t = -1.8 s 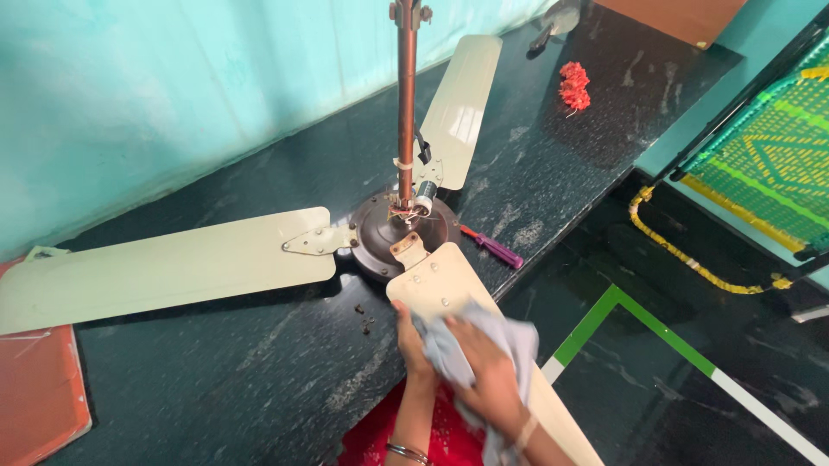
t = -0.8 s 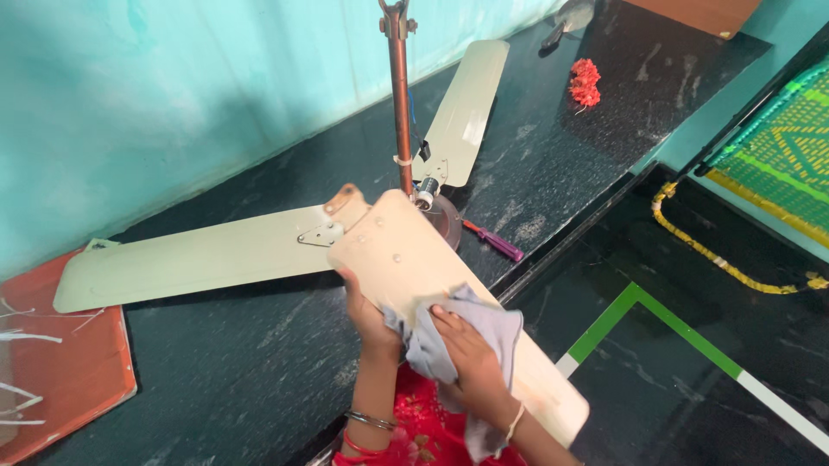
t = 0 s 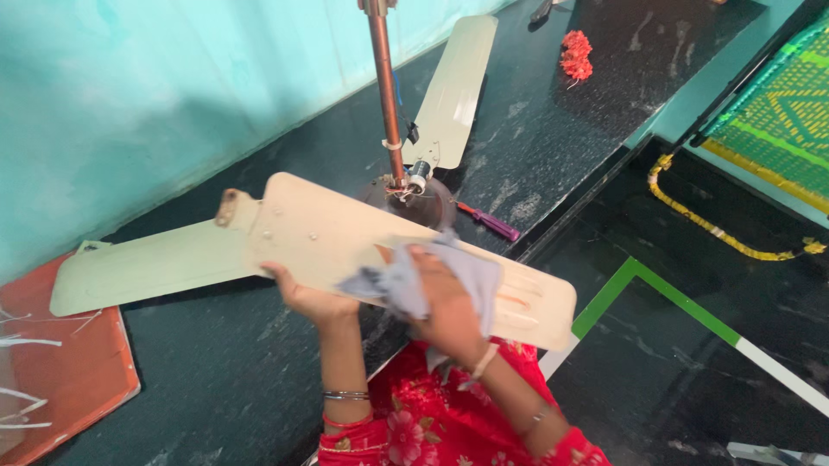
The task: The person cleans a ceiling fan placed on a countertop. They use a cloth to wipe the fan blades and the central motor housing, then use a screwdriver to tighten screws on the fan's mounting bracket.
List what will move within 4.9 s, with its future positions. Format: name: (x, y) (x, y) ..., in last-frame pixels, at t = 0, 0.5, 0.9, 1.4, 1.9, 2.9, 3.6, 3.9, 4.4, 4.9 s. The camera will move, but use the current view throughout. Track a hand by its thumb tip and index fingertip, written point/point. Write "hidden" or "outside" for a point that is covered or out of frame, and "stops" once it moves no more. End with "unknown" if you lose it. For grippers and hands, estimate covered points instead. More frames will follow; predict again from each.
cream fan blade with orange stripe: (399, 263) (387, 261) (384, 268) (378, 257) (367, 257) (381, 280) (384, 265) (343, 272) (340, 269) (455, 279)
grey-blue cloth: (434, 285) (422, 285) (423, 262) (514, 264) (420, 265) (469, 383) (410, 302) (456, 322) (425, 350) (479, 353)
left hand: (265, 265)/(282, 224) (243, 283)/(255, 234) (227, 296)/(243, 243) (323, 278)/(342, 243) (316, 281)/(338, 240) (305, 282)/(315, 259) (345, 296)/(362, 264) (309, 295)/(332, 264) (361, 341)/(350, 320) (379, 402)/(381, 358)
right hand: (403, 306)/(404, 269) (392, 319)/(393, 267) (381, 241)/(399, 217) (492, 222)/(519, 225) (387, 290)/(395, 235) (482, 384)/(478, 363) (386, 324)/(377, 254) (431, 301)/(457, 267) (427, 351)/(435, 332) (481, 346)/(494, 322)

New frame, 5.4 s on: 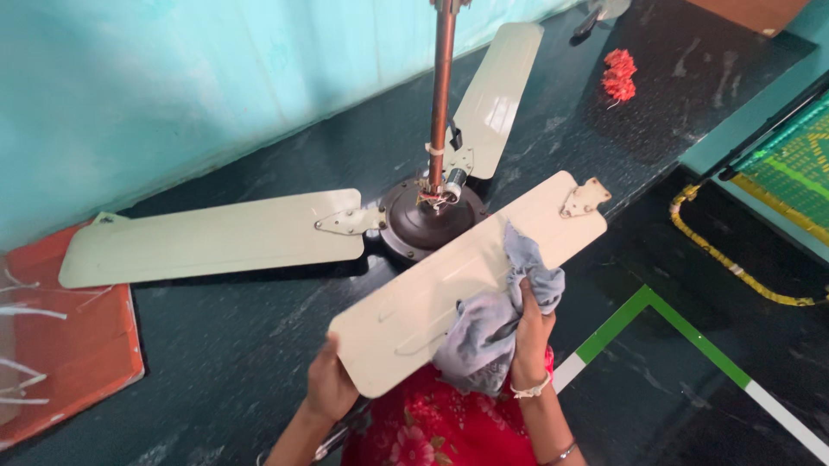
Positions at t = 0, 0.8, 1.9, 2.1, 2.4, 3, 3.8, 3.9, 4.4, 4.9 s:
cream fan blade with orange stripe: (469, 281) (468, 273) (459, 276) (461, 275) (469, 275) (461, 278) (456, 281) stops
grey-blue cloth: (499, 324) (422, 328) (517, 256) (504, 257) (416, 315) (510, 256) (417, 335) (451, 315) (472, 307) (513, 263)
left hand: (334, 325)/(376, 305) (360, 326)/(370, 306) (363, 327)/(367, 299) (363, 326)/(369, 299) (361, 327)/(369, 307) (363, 326)/(369, 299) (314, 322)/(341, 300) (317, 321)/(341, 307) stops
right hand: (525, 283)/(525, 273) (381, 356)/(388, 321) (493, 243)/(508, 229) (469, 252)/(491, 230) (368, 329)/(375, 304) (472, 246)/(492, 227) (381, 376)/(370, 355) (421, 349)/(413, 323) (435, 316)/(446, 281) (482, 254)/(499, 227)

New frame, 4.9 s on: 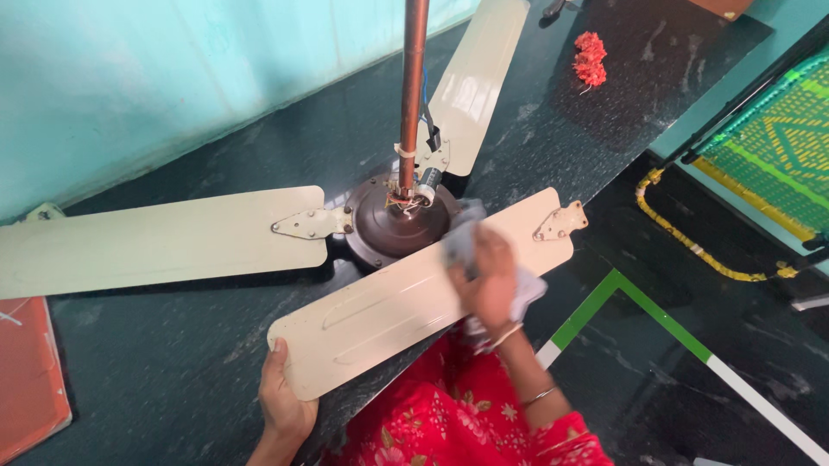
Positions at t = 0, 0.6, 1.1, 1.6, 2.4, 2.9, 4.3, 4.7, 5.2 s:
cream fan blade with orange stripe: (425, 290) (440, 292) (508, 331) (451, 315) (436, 297) (440, 294) (440, 308) (437, 311) (402, 335)
grey-blue cloth: (490, 269) (554, 278) (674, 328) (540, 267) (438, 302) (371, 348) (351, 365) (450, 339) (588, 306)
left hand: (275, 344)/(302, 325) (258, 349)/(287, 328) (229, 444)/(333, 387) (301, 357)/(308, 349) (279, 343)/(295, 335) (272, 343)/(296, 332) (276, 343)/(284, 344) (278, 345)/(294, 329) (212, 386)/(219, 381)
right hand: (457, 260)/(475, 231) (510, 324)/(530, 311) (615, 347)/(596, 320) (548, 267)/(549, 231) (399, 309)/(417, 276) (326, 389)/(321, 344) (309, 433)/(295, 418) (423, 387)/(422, 365) (606, 320)/(612, 293)

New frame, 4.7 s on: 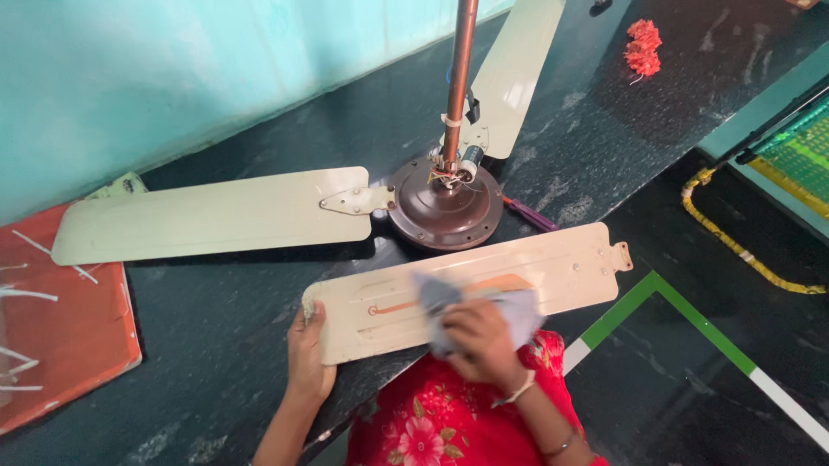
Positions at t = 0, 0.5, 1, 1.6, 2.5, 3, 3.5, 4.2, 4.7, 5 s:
cream fan blade with orange stripe: (464, 293) (429, 312) (131, 457) (163, 410) (177, 361) stops
grey-blue cloth: (479, 315) (620, 291) (560, 313) (419, 364) (407, 383) (440, 370) stops
small metal screw: (401, 296) (401, 296) (401, 296) (401, 296) (401, 296) (400, 278) (429, 253) (472, 215) stops
left hand: (319, 305)/(332, 293) (258, 338)/(262, 335) outside outside (374, 327)/(380, 309) (391, 285)/(388, 278) (444, 215)/(452, 203) (464, 221)/(466, 209) stops
right hand: (452, 356)/(452, 334) (639, 304)/(646, 278) (581, 304)/(572, 276) (380, 401)/(373, 366) (401, 325)/(396, 306) (408, 287)/(403, 269) (425, 283)/(426, 269) (481, 230)/(484, 219) (495, 229)/(493, 216) (493, 229)/(490, 218)

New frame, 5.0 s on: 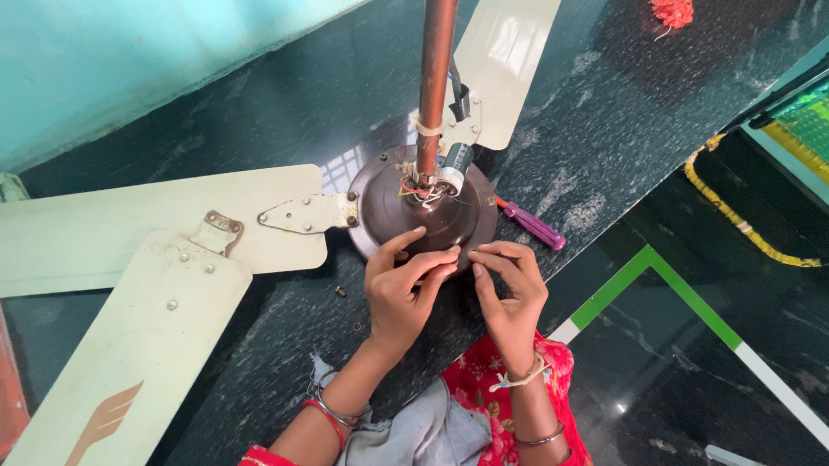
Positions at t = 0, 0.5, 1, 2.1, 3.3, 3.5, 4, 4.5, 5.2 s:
purple-handled screwdriver: (530, 224) (530, 224) (530, 224) (530, 224) (530, 224) (530, 224) (530, 224) (530, 224) (555, 216)
small metal screw: (456, 256) (458, 263) (458, 261) (455, 258) (457, 262) (457, 262) (459, 263) (458, 265) (450, 273)
left hand: (450, 265)/(452, 254) (445, 267)/(453, 260) (447, 267)/(452, 260) (441, 266)/(446, 256) (443, 267)/(450, 263) (444, 267)/(452, 263) (443, 267)/(450, 265) (447, 270)/(452, 268) (447, 274)/(442, 268)
right hand: (479, 270)/(476, 255) (505, 265)/(504, 253) (497, 270)/(494, 255) (470, 272)/(469, 258) (487, 271)/(478, 257) (488, 271)/(479, 257) (492, 271)/(483, 257) (495, 269)/(486, 257) (571, 241)/(571, 218)

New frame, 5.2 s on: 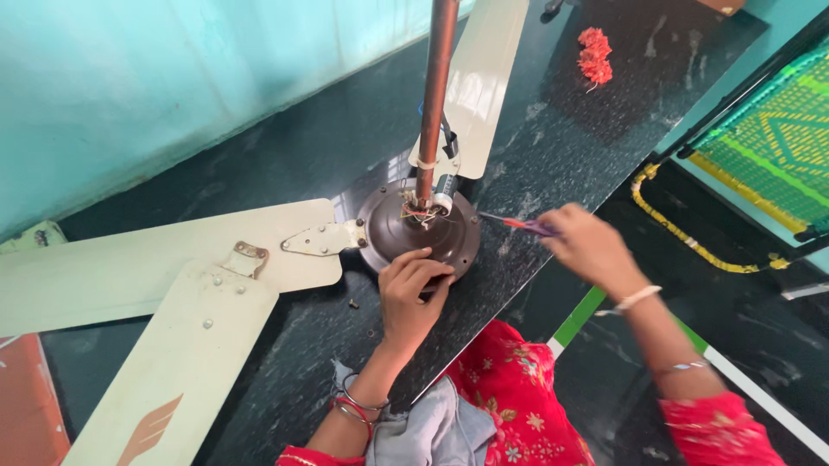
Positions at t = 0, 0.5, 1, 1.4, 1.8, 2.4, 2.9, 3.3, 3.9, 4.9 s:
purple-handled screwdriver: (531, 227) (521, 257) (508, 247) (493, 237) (494, 240) (486, 241) (478, 233) (469, 226) (474, 238) (475, 235)
left hand: (449, 277)/(444, 271) (449, 277)/(427, 262) (449, 276)/(429, 262) (448, 276)/(430, 267) stops
right hand: (547, 244)/(544, 224) (542, 269)/(524, 242) (528, 256)/(508, 235) (514, 239)/(493, 224) (518, 242)/(495, 228) (509, 243)/(487, 231) (490, 236)/(472, 226) (484, 225)/(458, 216) (490, 243)/(468, 229) (483, 243)/(459, 208)

